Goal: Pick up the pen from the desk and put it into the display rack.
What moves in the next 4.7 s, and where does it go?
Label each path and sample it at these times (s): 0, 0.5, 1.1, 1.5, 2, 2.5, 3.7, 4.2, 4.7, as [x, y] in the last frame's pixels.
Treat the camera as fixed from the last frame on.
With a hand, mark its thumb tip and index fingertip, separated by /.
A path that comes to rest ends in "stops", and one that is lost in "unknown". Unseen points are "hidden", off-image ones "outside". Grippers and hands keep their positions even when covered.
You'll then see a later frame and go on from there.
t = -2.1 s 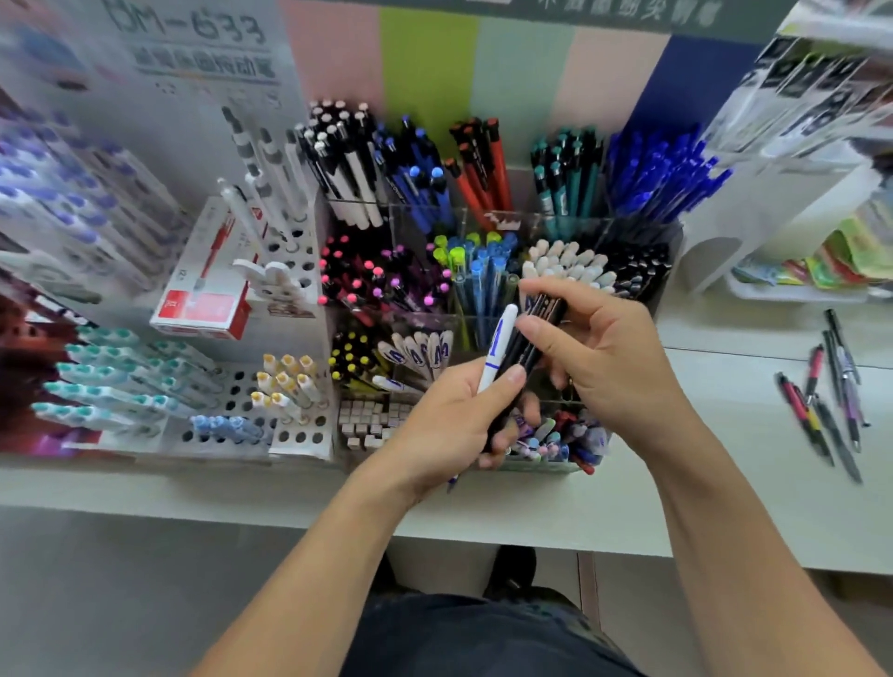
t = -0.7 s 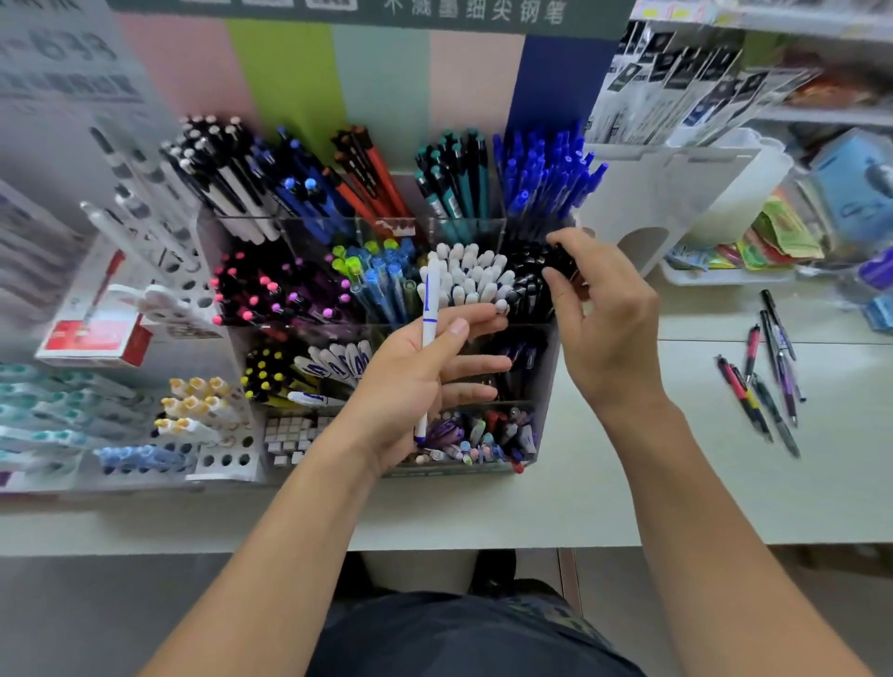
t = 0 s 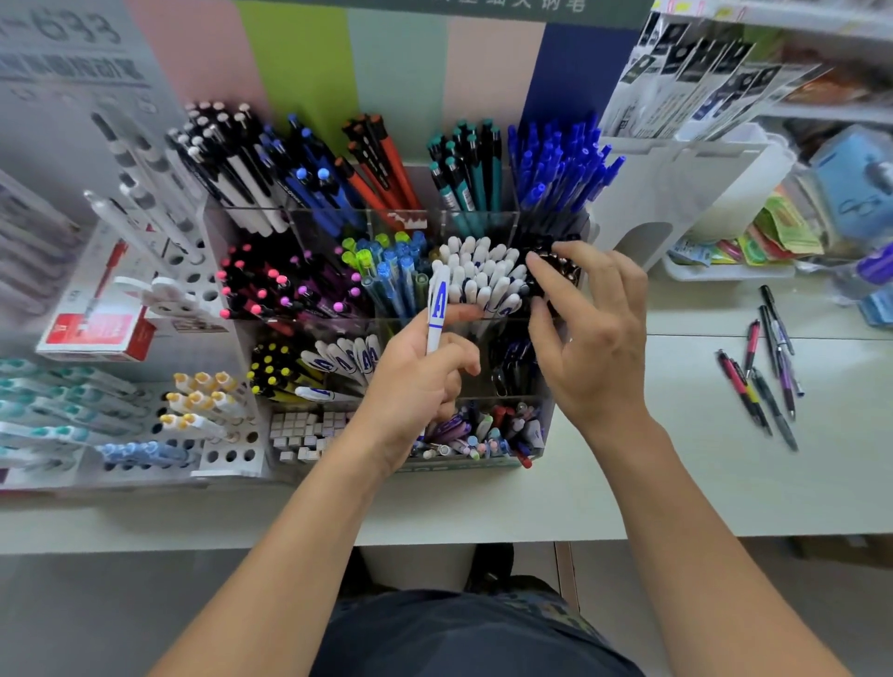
white pen with blue clip: [434, 336] [398, 342] [397, 344] [360, 320] [368, 383] hidden hidden hidden hidden
yellow and black pen: [752, 395] [752, 395] [752, 395] [752, 395] [752, 395] [752, 395] [752, 395] [802, 412] [868, 435]
grey pen: [774, 409] [774, 409] [774, 409] [774, 409] [774, 409] [774, 409] [774, 409] [834, 422] outside
left hand: [468, 355]/[484, 314] [436, 338]/[440, 294] [428, 360]/[440, 335] [305, 385]/[285, 354] [330, 383]/[333, 370] [344, 387]/[326, 389] [777, 379]/[757, 370] [758, 365]/[731, 348] outside
right hand: [545, 288]/[543, 250] [527, 300]/[536, 264] [520, 282]/[502, 256] [365, 301]/[362, 310] [370, 382]/[372, 363] [403, 377]/[400, 361] [826, 379]/[825, 376] [809, 360]/[802, 357] [885, 309]/[863, 308]

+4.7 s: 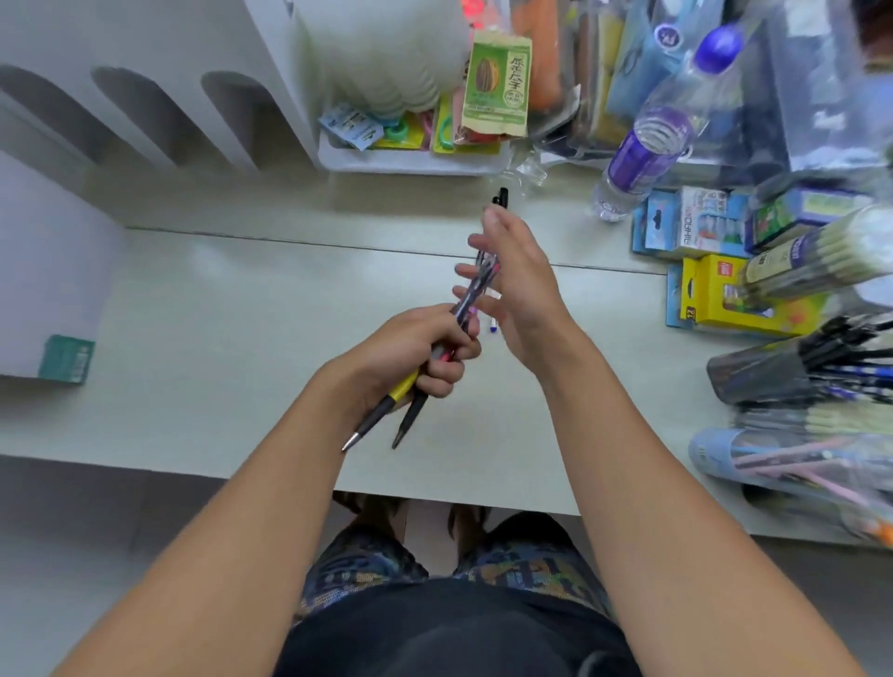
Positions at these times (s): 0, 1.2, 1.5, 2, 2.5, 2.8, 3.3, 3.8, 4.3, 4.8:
pink and black pen: hidden [282, 228] [248, 290] outside outside outside outside outside outside outside
pink and black pen: hidden hidden [253, 279] outside outside outside outside outside outside outside
yellow and black pen: [398, 392] [258, 211] [151, 268] outside hidden hidden hidden outside outside outside
grey pen: [417, 402] [247, 246] [216, 334] outside outside outside outside outside outside outside
left hand: [460, 347]/[469, 332] [275, 203]/[269, 197] [283, 272]/[305, 273] outside outside outside outside outside outside outside
right hand: [480, 218]/[473, 217] [312, 196]/[281, 201] [266, 212]/[269, 194] outside outside outside outside outside outside outside

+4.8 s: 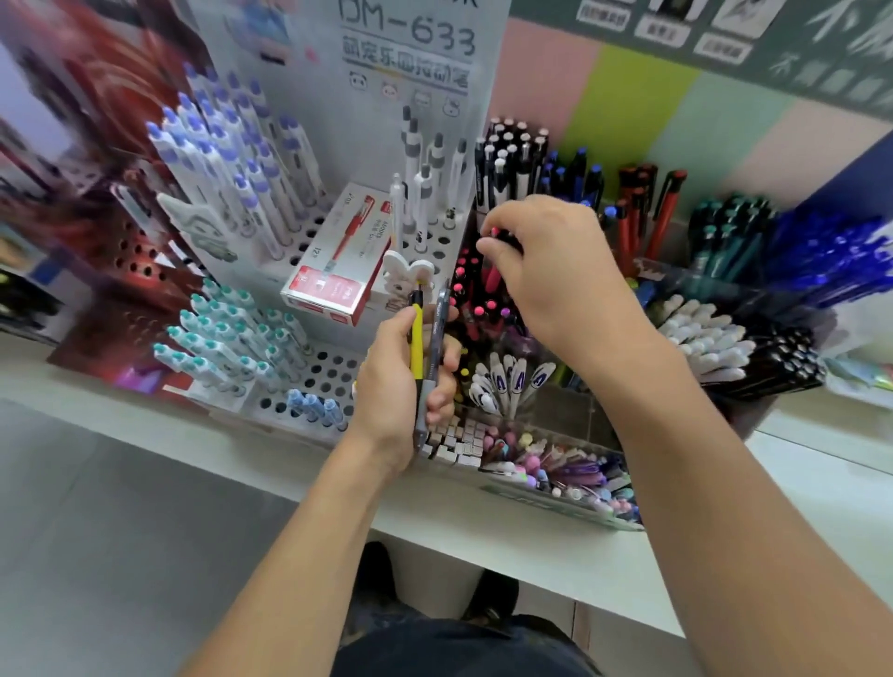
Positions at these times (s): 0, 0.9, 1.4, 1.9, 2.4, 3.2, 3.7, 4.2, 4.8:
yellow and black pen: [417, 349] [410, 315] [422, 303] [461, 297] [448, 295] [465, 351] [595, 385] [643, 444] [633, 375]
grey pen: [431, 366] [431, 313] [437, 303] [472, 296] [466, 294] [480, 347] [736, 397] [737, 435] hidden
left hand: [413, 308]/[459, 331] [465, 320]/[455, 302] [470, 298]/[459, 300] [490, 294]/[494, 262] [489, 302]/[471, 321] [470, 311]/[525, 313] [596, 396]/[630, 399] [637, 436]/[660, 436] [613, 383]/[624, 365]
right hand: [483, 230]/[492, 238] [487, 273]/[484, 255] [486, 271]/[482, 258] [537, 312]/[551, 263] [566, 295]/[559, 272] [544, 268]/[555, 278] [794, 368]/[824, 365] [740, 432]/[749, 426] [628, 356]/[621, 360]

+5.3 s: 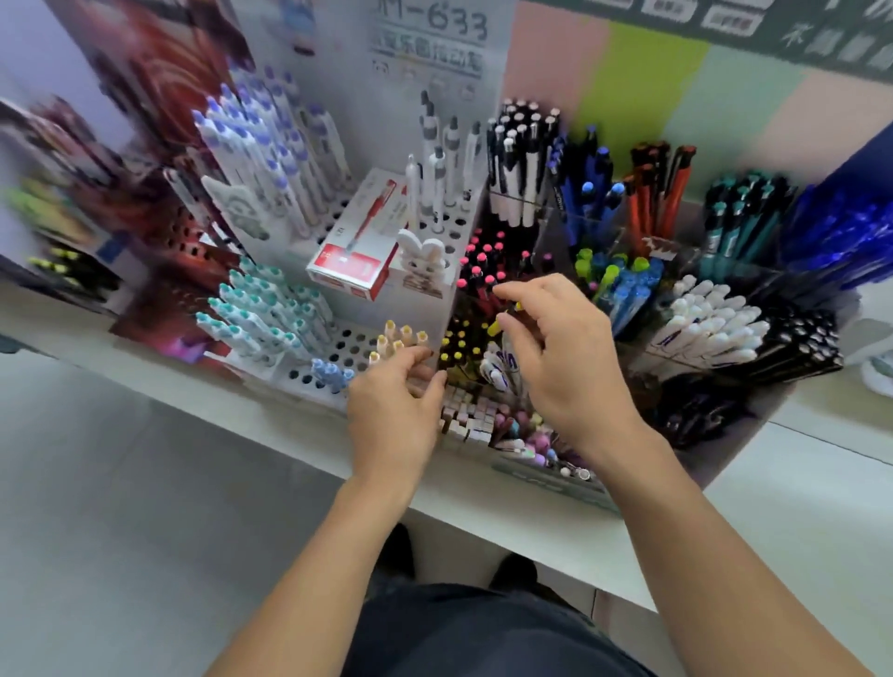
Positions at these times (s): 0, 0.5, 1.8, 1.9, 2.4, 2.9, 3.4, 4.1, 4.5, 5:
pair of black pens: outside outside outside outside outside outside outside outside outside [678, 526]
purple and black pen: outside outside outside outside outside outside outside hidden hidden [661, 541]
white pen with blue clip: outside outside outside outside outside outside outside outside outside [668, 563]
left hand: [442, 369]/[432, 341] [453, 369]/[455, 338] outside outside outside outside outside outside outside [689, 560]/[674, 543]
right hand: [505, 313]/[500, 282] [481, 336]/[478, 330] outside outside outside outside outside outside [875, 590]/[784, 599] [717, 550]/[694, 520]

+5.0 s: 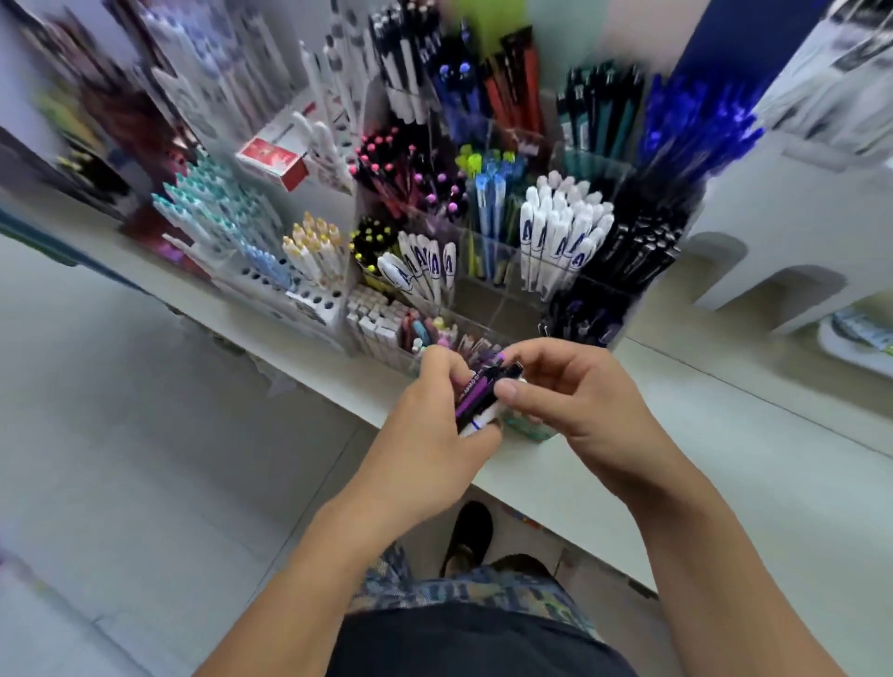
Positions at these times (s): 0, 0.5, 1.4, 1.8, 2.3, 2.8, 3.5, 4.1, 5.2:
pair of black pens: [488, 387] [501, 285] [559, 298] [770, 299] [672, 213] [665, 218] [650, 230] hidden hidden
purple and black pen: [472, 398] [441, 292] [494, 288] [541, 288] [541, 275] [543, 249] [502, 239] [481, 281] hidden
white pen with blue clip: [479, 420] [466, 330] [504, 340] [550, 309] [544, 293] [548, 272] [499, 285] [494, 305] [394, 228]
left hand: [495, 418]/[468, 391] [475, 300]/[480, 318] [522, 301]/[521, 330] [572, 315]/[580, 308] [561, 294]/[585, 276] [572, 278]/[561, 279] [541, 256]/[559, 256] [511, 266]/[555, 274] [408, 231]/[417, 174]
right hand: [490, 390]/[489, 373] [516, 278]/[490, 261] [543, 269]/[531, 276] [807, 279]/[789, 265] [663, 198]/[661, 205] [638, 203]/[646, 200] [624, 219]/[649, 195] [596, 243]/[649, 198] [437, 174]/[450, 191]

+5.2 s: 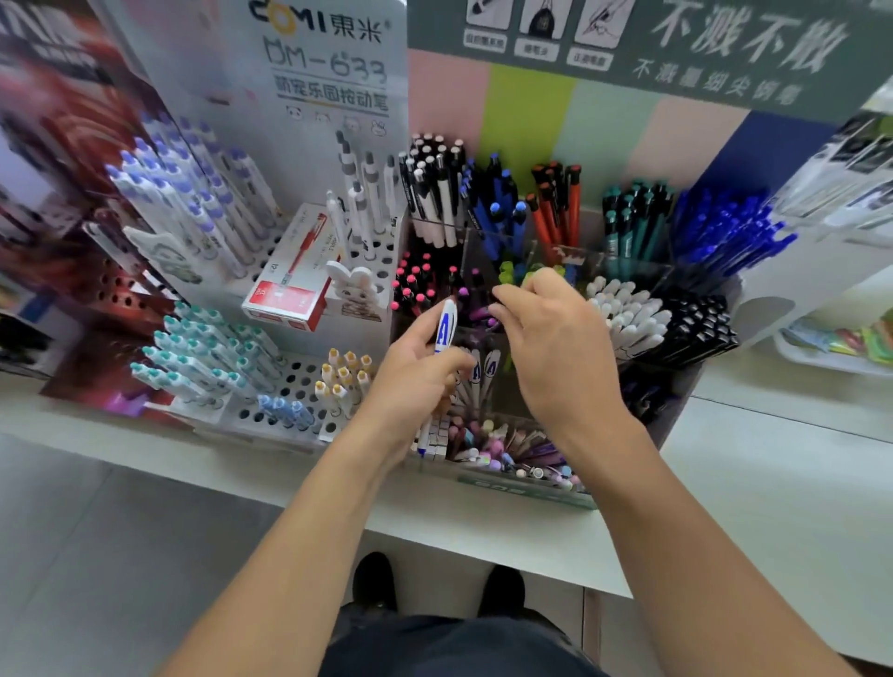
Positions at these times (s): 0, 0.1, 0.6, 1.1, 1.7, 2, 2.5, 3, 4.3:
white pen with blue clip: [440, 349] [439, 348] [440, 345] [382, 362] [466, 346] [498, 347] hidden hidden hidden
left hand: [468, 356]/[456, 294] [468, 356]/[457, 293] [451, 376]/[463, 296] [380, 330]/[415, 323] [474, 350]/[466, 329] [459, 396]/[443, 357] [445, 388]/[453, 363] [427, 375]/[419, 345] [524, 401]/[526, 375]
right hand: [500, 301]/[513, 314] [509, 294]/[517, 311] [490, 285]/[526, 306] [494, 327]/[513, 345] [458, 328]/[462, 321] [498, 348]/[499, 327] [468, 391]/[488, 354] [475, 383]/[504, 358] [618, 394]/[664, 379]

